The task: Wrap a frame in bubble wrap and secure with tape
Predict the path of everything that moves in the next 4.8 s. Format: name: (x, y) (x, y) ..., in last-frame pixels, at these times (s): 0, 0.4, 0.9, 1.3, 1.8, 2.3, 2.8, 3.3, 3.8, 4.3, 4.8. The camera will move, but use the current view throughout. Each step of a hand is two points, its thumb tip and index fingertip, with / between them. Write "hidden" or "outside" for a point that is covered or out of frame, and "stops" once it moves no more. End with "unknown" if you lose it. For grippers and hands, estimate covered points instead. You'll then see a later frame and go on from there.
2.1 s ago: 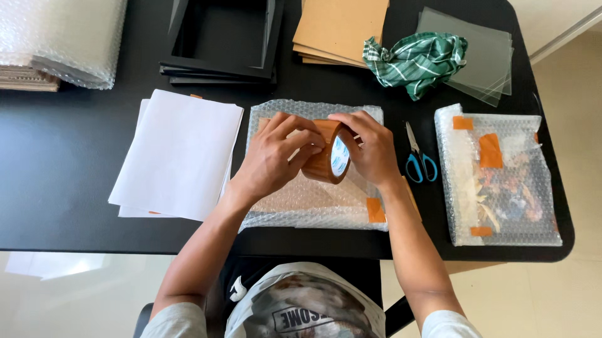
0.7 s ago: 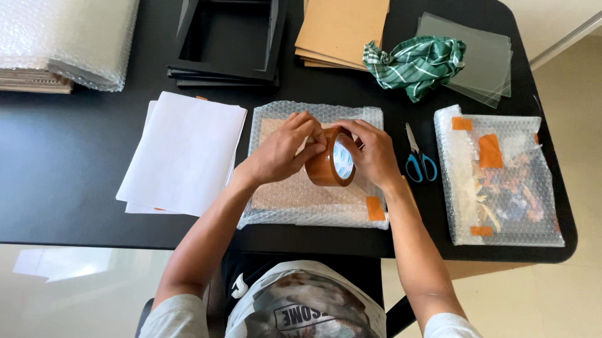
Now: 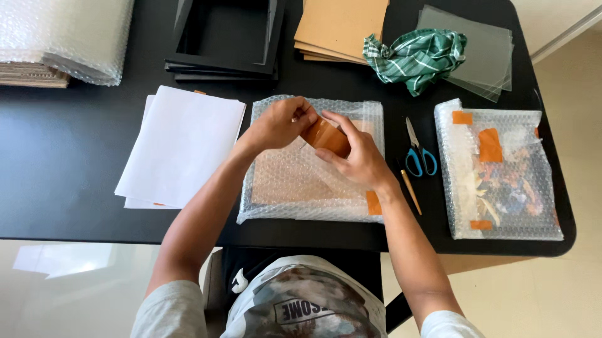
roll of brown packing tape: (327, 137) (327, 138) (327, 138) (326, 139) (327, 141) (329, 146) (327, 149) (332, 146) (332, 144) (345, 130) (337, 141)
left hand: (312, 120)/(310, 119) (314, 123)/(313, 117) (313, 122)/(317, 103) (309, 127)/(317, 95) (307, 132)/(317, 96) (312, 140)/(315, 103) (305, 151)/(310, 108) (320, 142)/(318, 133) (314, 137)/(315, 131) (307, 140)/(308, 134) (301, 150)/(300, 129)
right hand: (310, 155)/(319, 110) (310, 158)/(319, 109) (313, 158)/(323, 111) (312, 157)/(321, 110) (312, 161)/(323, 109) (316, 167)/(325, 117) (318, 172)/(317, 116) (319, 166)/(324, 113) (314, 163)/(321, 106) (318, 154)/(318, 107) (323, 168)/(340, 119)

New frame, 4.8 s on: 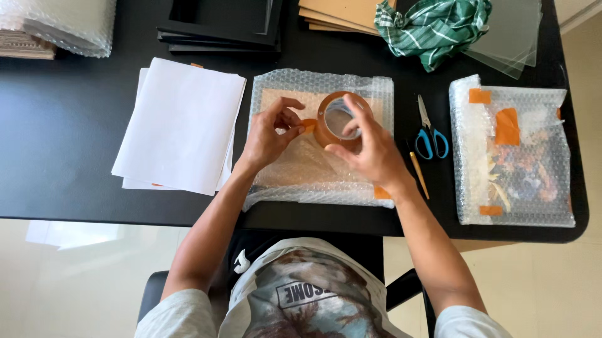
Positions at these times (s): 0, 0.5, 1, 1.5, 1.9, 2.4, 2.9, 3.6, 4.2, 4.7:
blue-handled scissors: (429, 131) (428, 129) (382, 102) (332, 108) (326, 122) (314, 120) (442, 126) (430, 142) stops
cut piece of brown tape: (309, 126) (307, 127) (305, 123) (302, 128) (300, 126) (291, 119) (277, 127) (314, 168) (355, 165) (279, 174)
left hand: (304, 130)/(303, 107) (307, 131)/(304, 122) (303, 123)/(304, 116) (301, 124)/(302, 122) (300, 121)/(300, 120) (289, 113)/(288, 113) (277, 127)/(275, 112) (311, 171)/(306, 128) (318, 207)/(307, 184) (251, 198)/(251, 191)
right hand: (326, 151)/(346, 97) (421, 148)/(438, 136) (391, 114)/(377, 84) (349, 112)/(340, 96) (332, 120)/(333, 110) (329, 93)/(331, 113) (429, 138)/(452, 136) (311, 174)/(313, 168) (357, 174)/(361, 164) (293, 200)/(282, 170)

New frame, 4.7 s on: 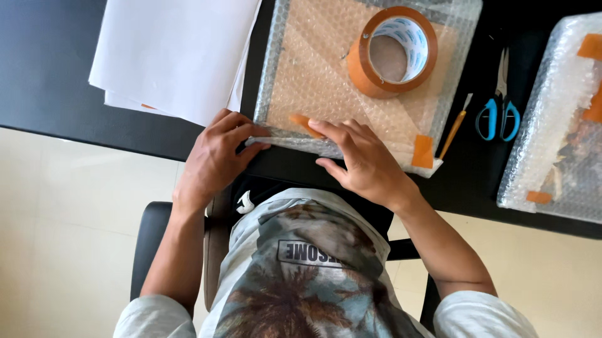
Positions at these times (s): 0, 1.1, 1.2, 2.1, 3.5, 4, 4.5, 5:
roll of brown packing tape: (392, 53) (392, 53) (392, 53) (392, 53) (392, 53) (394, 50) (535, 8) (538, 29)
cut piece of brown tape: (306, 124) (277, 120) stops
left hand: (264, 144)/(265, 136) (259, 120)/(252, 114) (260, 121)/(252, 115) (264, 126)/(253, 119) (325, 158)/(330, 153) (339, 117)/(341, 104) outside outside
right hand: (316, 157)/(311, 120) (271, 133)/(276, 122) (273, 134)/(276, 124) (267, 128)/(279, 65) (346, 153)/(352, 147) (417, 46)/(444, 43) (580, 21)/(572, 34) outside

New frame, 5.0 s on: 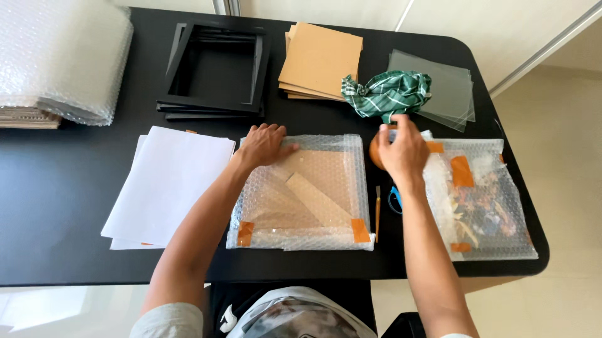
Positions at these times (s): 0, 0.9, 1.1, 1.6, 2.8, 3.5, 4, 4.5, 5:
roll of brown packing tape: (380, 149) (389, 159) (389, 159) (389, 159) (389, 159) (389, 159) (389, 159) (387, 150) (347, 148)
bubble-wrapped frame with brown backing: (303, 192) (303, 179) (307, 148) (306, 147) (300, 186) (291, 227) (293, 220) stops
cut piece of brown tape: (245, 234) (244, 231) (254, 187) (252, 181) (235, 238) (234, 269) stops
left hand: (296, 148)/(281, 139) (294, 118)/(284, 119) (294, 115)/(288, 115) (298, 124)/(291, 118) (305, 126)/(291, 125) (297, 161)/(288, 174) (294, 161)/(282, 163) (303, 156)/(303, 147) (343, 166)/(333, 133)
right hand: (384, 128)/(392, 120) (338, 129)/(341, 127) (361, 119)/(365, 119) (356, 134)/(355, 110) (329, 131)/(335, 133) (298, 161)/(318, 172) (306, 162)/(316, 163) (381, 165)/(386, 157) (353, 175)/(357, 162)

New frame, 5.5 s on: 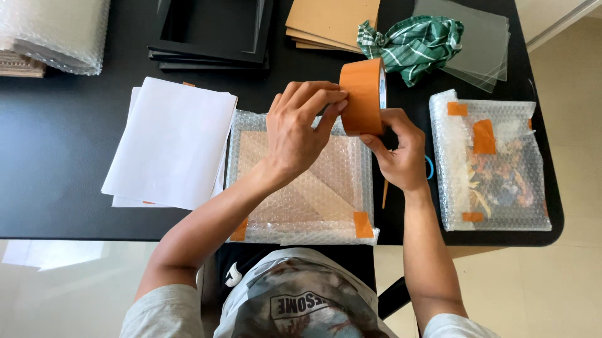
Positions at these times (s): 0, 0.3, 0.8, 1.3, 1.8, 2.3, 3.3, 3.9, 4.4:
roll of brown packing tape: (363, 97) (356, 104) (337, 118) (333, 118) (333, 121) (334, 142) (341, 144) (340, 147) (338, 149)
blue-handled scissors: (428, 165) (428, 165) (428, 165) (428, 165) (428, 165) (428, 165) (449, 125) (401, 143) (383, 137)
cut piece of brown tape: hidden hidden hidden hidden hidden (343, 113) (350, 120) stops
left hand: (344, 103)/(345, 96) (335, 93)/(336, 96) (330, 102)/(322, 103) (322, 97)/(332, 79) (331, 89)/(323, 95) (336, 91)/(334, 100) (349, 107)/(346, 109) (355, 114)/(351, 115) (352, 115)/(351, 117)
right hand: (362, 130)/(367, 119) (355, 134)/(361, 128) (334, 141)/(340, 132) (333, 138)/(336, 133) (333, 140)/(335, 131) (334, 133)/(336, 140) (430, 149)/(433, 119) (404, 167)/(393, 119) (376, 154)/(373, 122)

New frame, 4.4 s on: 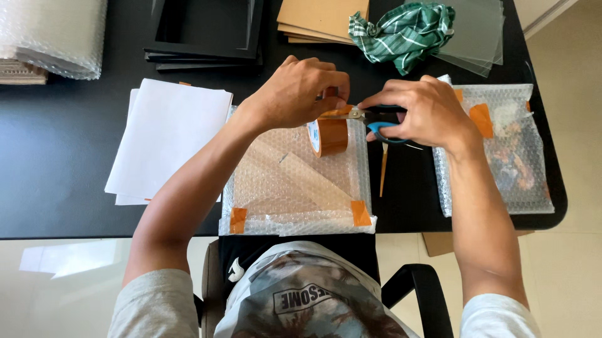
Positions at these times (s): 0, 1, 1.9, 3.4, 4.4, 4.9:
roll of brown packing tape: (327, 134) (367, 116) (343, 112) (341, 72) stops
blue-handled scissors: (369, 118) (408, 127) (406, 134) stops
cut piece of brown tape: (336, 110) (343, 103) (336, 64) (250, 61) (239, 104) (249, 112)
left hand: (340, 101)/(339, 103) (337, 109)/(341, 98) (250, 109)/(244, 95) (243, 107)/(242, 108) (242, 126)/(243, 122) (241, 131)/(240, 125)
right hand: (367, 140)/(363, 108) (408, 142)/(416, 136) (333, 116)/(340, 74) (262, 109)/(254, 62) (259, 120)/(247, 107) (248, 103)/(251, 104)

